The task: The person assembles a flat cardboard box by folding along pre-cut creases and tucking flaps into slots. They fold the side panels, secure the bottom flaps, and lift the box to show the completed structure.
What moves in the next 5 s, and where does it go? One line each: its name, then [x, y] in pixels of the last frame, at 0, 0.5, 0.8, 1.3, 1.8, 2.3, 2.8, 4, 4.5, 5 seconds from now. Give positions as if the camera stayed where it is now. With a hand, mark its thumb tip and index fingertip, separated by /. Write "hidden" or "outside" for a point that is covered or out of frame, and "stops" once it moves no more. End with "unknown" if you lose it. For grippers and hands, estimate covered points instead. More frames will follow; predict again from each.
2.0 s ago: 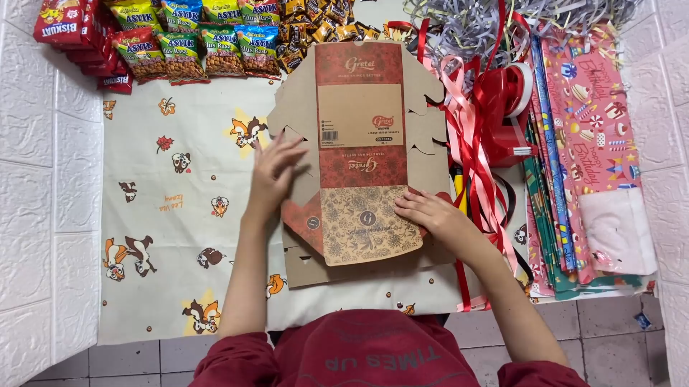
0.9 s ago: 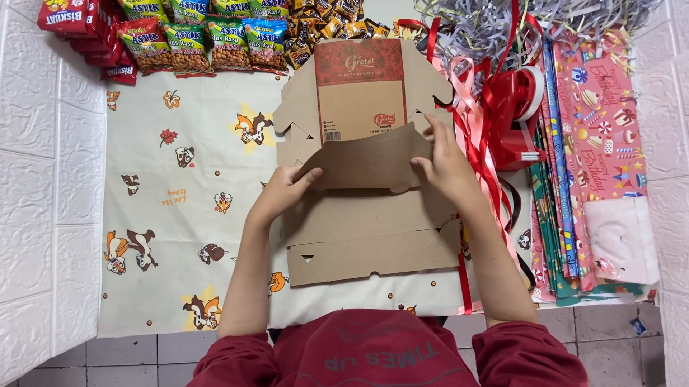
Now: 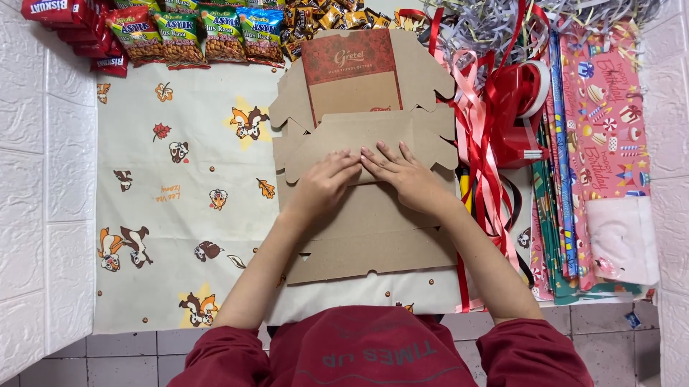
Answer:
left hand: [351, 176]/[364, 165] [358, 194]/[373, 180] [356, 194]/[373, 179] [361, 201]/[372, 182] [284, 191]/[303, 193] [326, 196]/[343, 184] [334, 203]/[344, 187] [388, 163]/[402, 151] [374, 153]/[394, 132] [389, 162]/[401, 151]
right hand: [402, 178]/[361, 161] [410, 177]/[383, 177] [397, 186]/[380, 180] [398, 193]/[377, 182] [384, 192]/[372, 183] [373, 200]/[355, 186] [376, 193]/[357, 186] [429, 163]/[448, 151] [410, 186]/[403, 154] [404, 180]/[395, 157]

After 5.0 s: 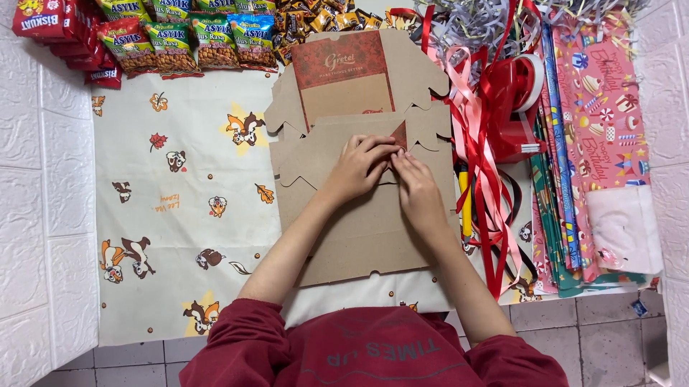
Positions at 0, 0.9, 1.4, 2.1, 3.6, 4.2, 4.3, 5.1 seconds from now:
red and brown printed cardboard box blank: [349, 118] [350, 115] [357, 103] [367, 109] [380, 122] [369, 119] stops
left hand: [386, 163]/[397, 152] [376, 149]/[376, 123] [390, 183]/[403, 137] [332, 128]/[334, 94] [326, 142]/[309, 107] [405, 176]/[420, 157] [406, 179]/[423, 165] [402, 178]/[409, 137]
right hand: [402, 180]/[391, 157] [409, 176]/[418, 175] [429, 157]/[434, 153] [397, 162]/[405, 154] [433, 171]/[457, 146] [436, 180]/[445, 167] [435, 180]/[443, 171] [421, 185]/[413, 181]

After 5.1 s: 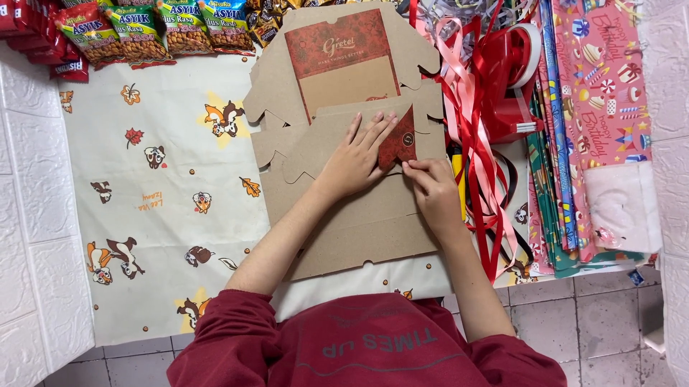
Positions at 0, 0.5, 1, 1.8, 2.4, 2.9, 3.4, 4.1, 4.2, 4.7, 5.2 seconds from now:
red and brown printed cardboard box blank: [353, 103] [353, 103] [351, 102] [374, 110] [370, 91] [366, 98] [369, 101] [404, 128] [404, 128] [389, 141] [385, 140]
left hand: [392, 164]/[397, 121] [395, 163]/[397, 122] [390, 171]/[407, 144] [364, 103]/[326, 81] [369, 62]/[336, 13] [368, 56]/[352, 32] [367, 72]/[359, 36] [388, 121]/[394, 84] [382, 124]/[390, 95] [399, 106]/[408, 107] [413, 121]/[387, 107]
right hand: [411, 172]/[403, 169] [425, 170]/[422, 160] [427, 175]/[412, 164] [420, 157]/[437, 124] [444, 139]/[445, 138] [445, 129]/[441, 134] [448, 138]/[459, 113] [481, 149]/[526, 145] [478, 140]/[513, 150] [453, 156]/[494, 134] [424, 175]/[434, 151]

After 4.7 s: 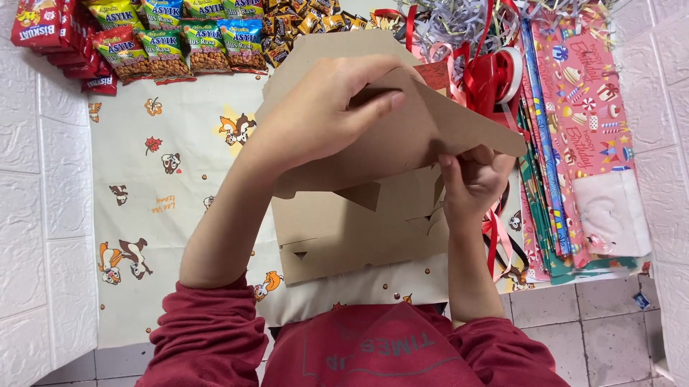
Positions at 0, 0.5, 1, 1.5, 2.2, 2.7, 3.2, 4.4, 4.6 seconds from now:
red and brown printed cardboard box blank: [388, 134] [384, 131] [389, 130] [396, 119] [395, 137] [381, 138] [382, 132] [364, 130] [354, 129]
left hand: [395, 95]/[403, 98] [408, 111]/[386, 99] [414, 128]/[416, 136] [390, 145]/[379, 54] [332, 169]/[333, 157] [325, 175]/[320, 159] [334, 163]/[323, 145] [386, 191]/[401, 168] [379, 191]/[394, 167]
right hand: [445, 153]/[481, 134] [419, 166]/[428, 143] [452, 159]/[447, 157] [453, 149]/[471, 159] [442, 168]/[448, 169] [422, 173]/[437, 160] [423, 180]/[440, 164] [441, 224]/[414, 184] [425, 201]/[400, 164]

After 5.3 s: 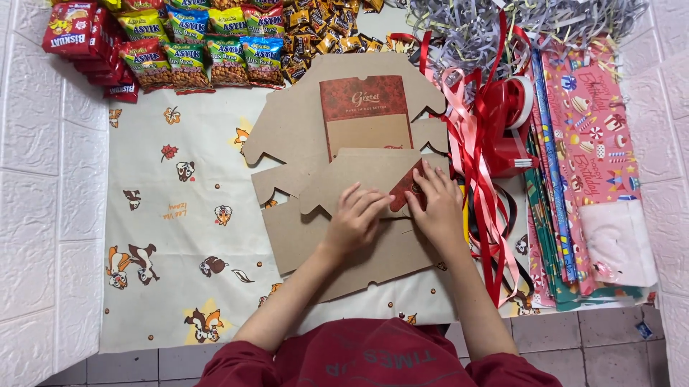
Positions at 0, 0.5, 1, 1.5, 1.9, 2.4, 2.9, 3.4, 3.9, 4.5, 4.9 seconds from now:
red and brown printed cardboard box blank: [367, 151] [368, 155] [405, 147] [408, 142] [369, 148] stops
stack of plain brown cardboard blanks: [355, 178] [353, 181] [366, 173] [375, 166] [369, 165] stops
left hand: [376, 213]/[389, 197] [267, 189]/[247, 172] [284, 165]/[270, 144] [296, 157]/[282, 139] [290, 162]/[312, 167] [314, 191]/[309, 177] [335, 212]/[306, 172] [375, 220]/[354, 180] [352, 207]/[354, 181] [339, 200]/[344, 191] [338, 199]/[342, 192]
right hand: [410, 196]/[414, 176] [408, 192]/[424, 170] [435, 194]/[455, 186] [439, 188]/[469, 152] [411, 189]/[432, 155] [378, 201]/[344, 186] [382, 201]/[346, 187] [378, 211]/[352, 190] [382, 197]/[349, 180] [370, 192]/[331, 174] [354, 188]/[334, 174]

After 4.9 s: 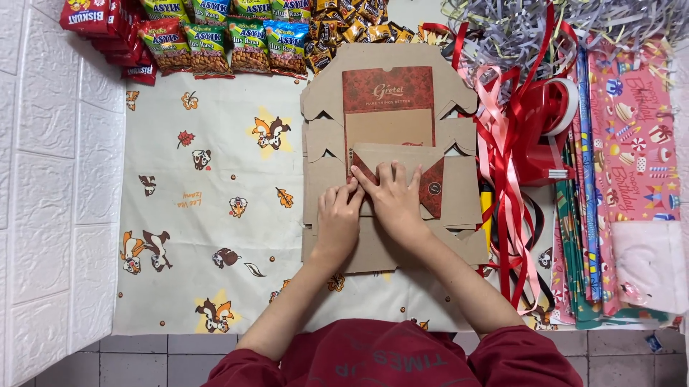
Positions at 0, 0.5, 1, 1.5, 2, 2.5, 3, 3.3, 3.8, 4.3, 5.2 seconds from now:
left hand: [358, 198]/[362, 191] [358, 203]/[363, 193] [353, 224]/[362, 209] [353, 222]/[361, 214] [342, 215]/[356, 211] [338, 212]/[351, 205] [340, 213]/[351, 203] [345, 213]/[352, 203] [345, 219]/[351, 203] [342, 225]/[351, 205] [342, 221]/[352, 210]
right hand: [376, 188]/[355, 172] [367, 184]/[355, 163] [369, 179]/[351, 157] [372, 206]/[354, 195] [366, 208]/[348, 187] [365, 203]/[347, 188] [366, 202]/[348, 177] [366, 191]/[350, 163] [370, 180]/[352, 157] [358, 186]/[349, 156] [374, 210]/[350, 196]

